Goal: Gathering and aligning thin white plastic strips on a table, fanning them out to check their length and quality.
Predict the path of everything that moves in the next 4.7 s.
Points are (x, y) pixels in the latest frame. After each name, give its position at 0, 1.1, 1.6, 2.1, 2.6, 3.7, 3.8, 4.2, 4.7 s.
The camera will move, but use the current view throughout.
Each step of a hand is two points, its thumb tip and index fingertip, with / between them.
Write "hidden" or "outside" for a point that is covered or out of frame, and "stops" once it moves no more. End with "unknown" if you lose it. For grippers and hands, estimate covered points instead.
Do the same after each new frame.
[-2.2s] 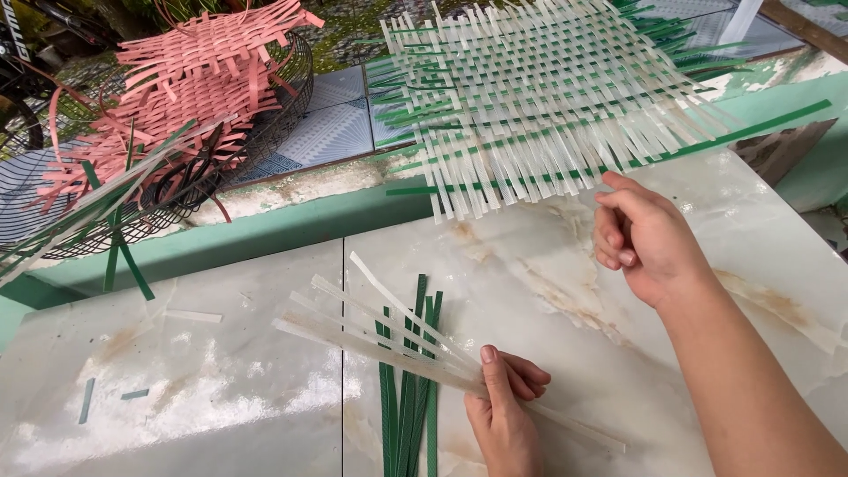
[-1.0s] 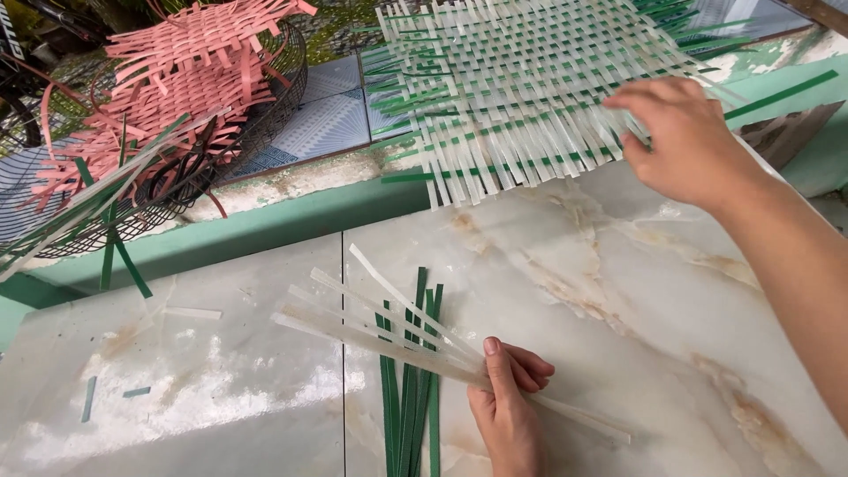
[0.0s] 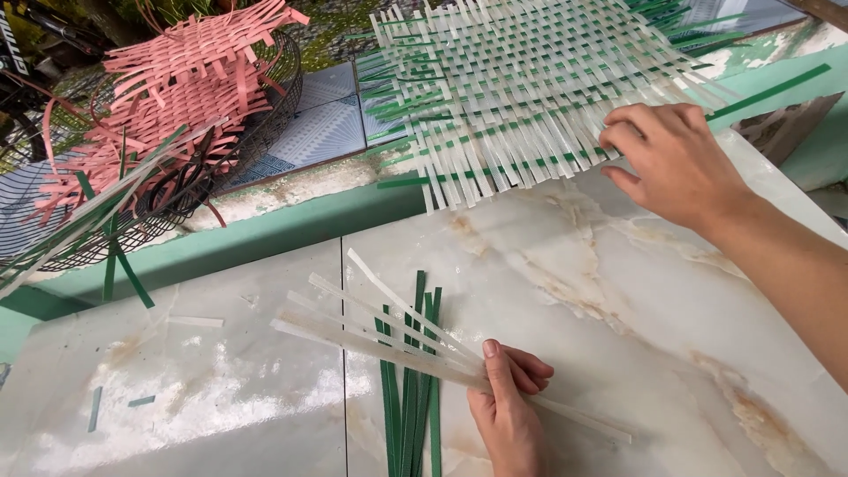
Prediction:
right hand: (608, 170)/(609, 150) (605, 153)/(603, 159) (606, 150)/(598, 152) (605, 156)/(597, 156) (602, 160)/(581, 134) (602, 162)/(578, 141) (600, 164)/(576, 135) (588, 171)/(585, 139) (584, 171)/(563, 148)

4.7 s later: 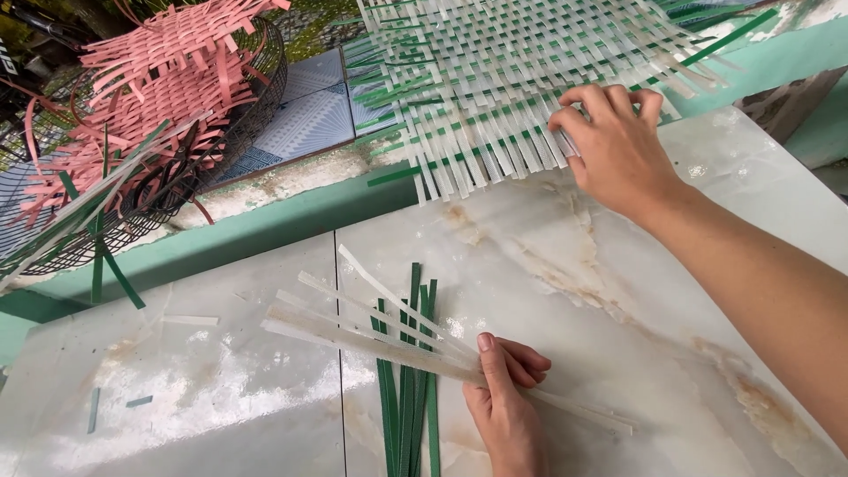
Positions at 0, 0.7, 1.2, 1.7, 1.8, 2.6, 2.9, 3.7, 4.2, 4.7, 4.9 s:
right hand: (581, 155)/(559, 131) (596, 146)/(554, 135) (583, 182)/(561, 146) (582, 136)/(570, 158) (573, 136)/(566, 140) (546, 130)/(549, 133) (543, 126)/(549, 134) (545, 128)/(555, 142) (542, 125)/(561, 145) (573, 125)/(558, 140) (586, 153)/(557, 172)

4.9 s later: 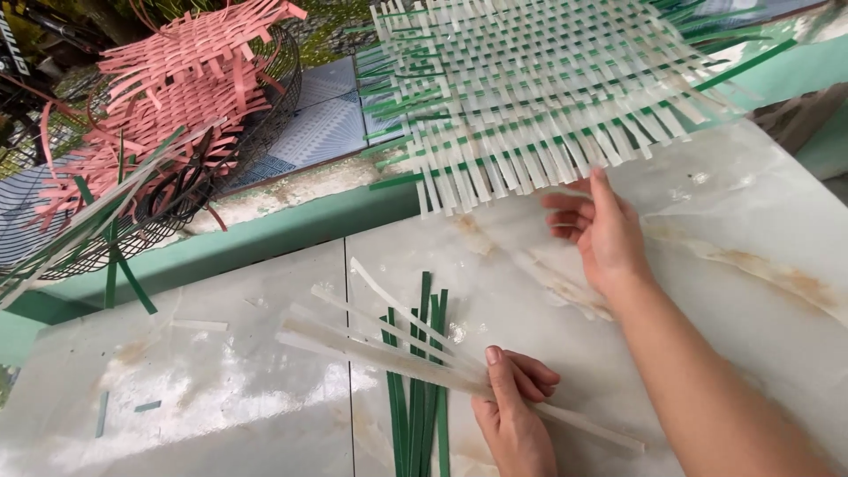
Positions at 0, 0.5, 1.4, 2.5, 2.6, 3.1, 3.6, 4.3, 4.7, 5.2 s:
bundle of thin white plastic strips: (453, 374) (453, 380) (569, 331) (596, 336) (594, 337) (586, 337) (584, 338) (570, 336) stops
left hand: (488, 354)/(533, 404) (493, 361)/(538, 410) (590, 376)/(603, 363) (566, 363)/(569, 419) (569, 362)/(600, 387) (590, 366)/(586, 415) (615, 381)/(605, 404) (587, 368)/(617, 384) (594, 367)/(592, 383) (602, 368)/(594, 381)
right hand: (597, 169)/(568, 187) (582, 168)/(574, 184) (572, 333)/(541, 342) (612, 297)/(603, 356) (652, 294)/(570, 317) (604, 311)/(565, 312) (605, 314)/(565, 310) (611, 316)/(567, 306) (603, 318)/(571, 309) (595, 319)/(582, 321)

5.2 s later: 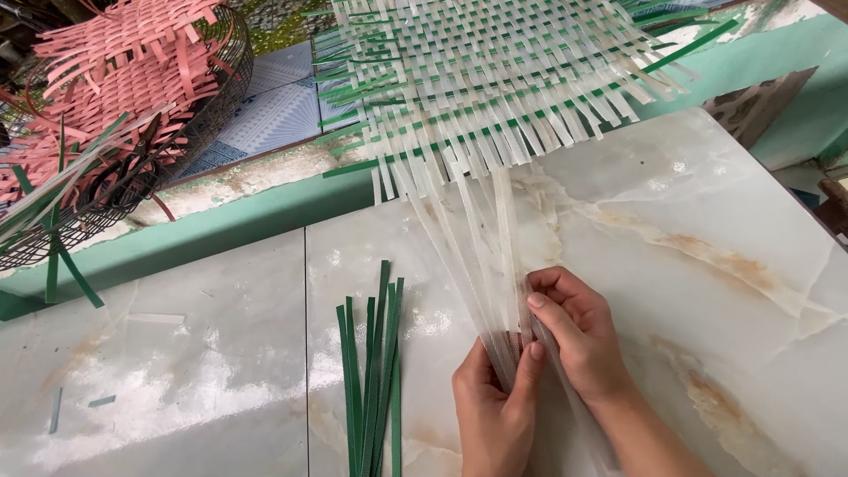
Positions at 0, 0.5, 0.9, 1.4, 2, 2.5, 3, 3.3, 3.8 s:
bundle of thin white plastic strips: (506, 318) (499, 315) (487, 315) (496, 320) (501, 314) (507, 317) (508, 316) (512, 316) (529, 315)
left hand: (537, 344)/(532, 357) (519, 340)/(521, 360) (496, 337)/(507, 357) (520, 340)/(520, 372) (522, 338)/(533, 356) (515, 341)/(540, 343) (541, 346)/(519, 372) (507, 342)/(511, 385) (526, 344)/(502, 396)
right hand: (534, 297)/(522, 300) (530, 299)/(526, 278) (529, 299)/(515, 280) (523, 299)/(517, 323) (534, 281)/(511, 310) (533, 286)/(542, 334) (512, 308)/(506, 325) (514, 306)/(522, 337) (525, 299)/(535, 321)

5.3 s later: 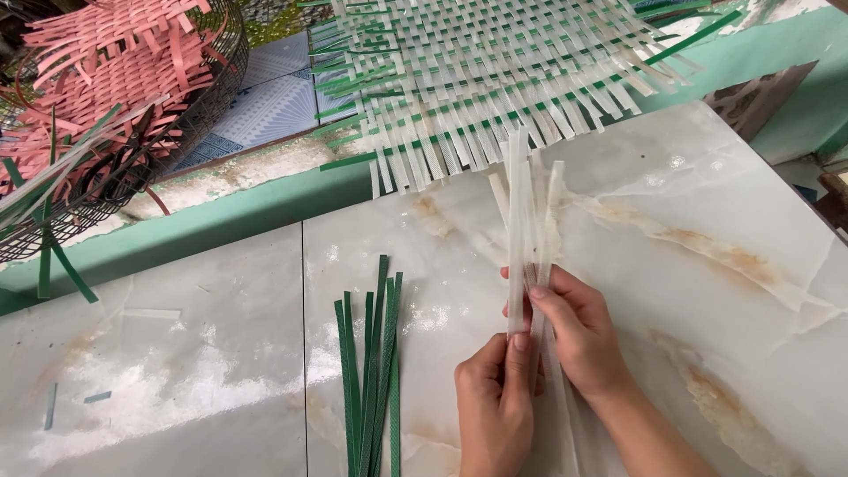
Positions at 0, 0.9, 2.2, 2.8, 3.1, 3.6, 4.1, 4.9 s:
left hand: (519, 336)/(526, 382) (550, 346)/(530, 372) (542, 349)/(528, 384) (571, 358)/(550, 367) (555, 363)/(545, 374) (550, 362)/(542, 383) (551, 362)/(537, 383) (516, 338)/(516, 380)
right hand: (538, 289)/(504, 278) (544, 282)/(517, 280) (543, 268)/(524, 292) (565, 268)/(523, 292) (562, 272)/(518, 299) (530, 290)/(504, 304) (529, 289)/(503, 296) (522, 295)/(512, 310)

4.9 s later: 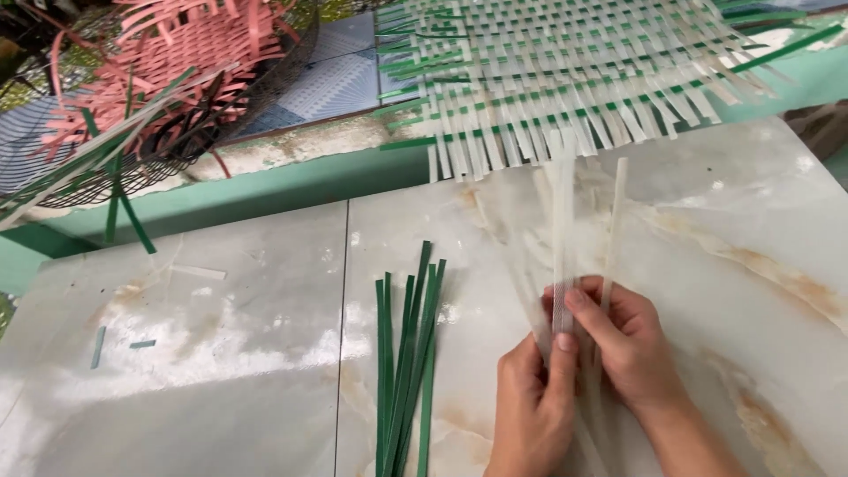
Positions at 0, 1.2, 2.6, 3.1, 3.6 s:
bundle of thin white plastic strips: (566, 313) (571, 314) (536, 336) (489, 361) (500, 362)
left hand: (565, 336)/(559, 377) (461, 328)/(516, 280) (553, 329)/(512, 293) (451, 328)/(493, 370) (449, 336)/(474, 302)
right hand: (572, 295)/(558, 309) (719, 278)/(574, 239) (570, 287)/(568, 239) (512, 372)/(495, 295) (512, 388)/(502, 413)

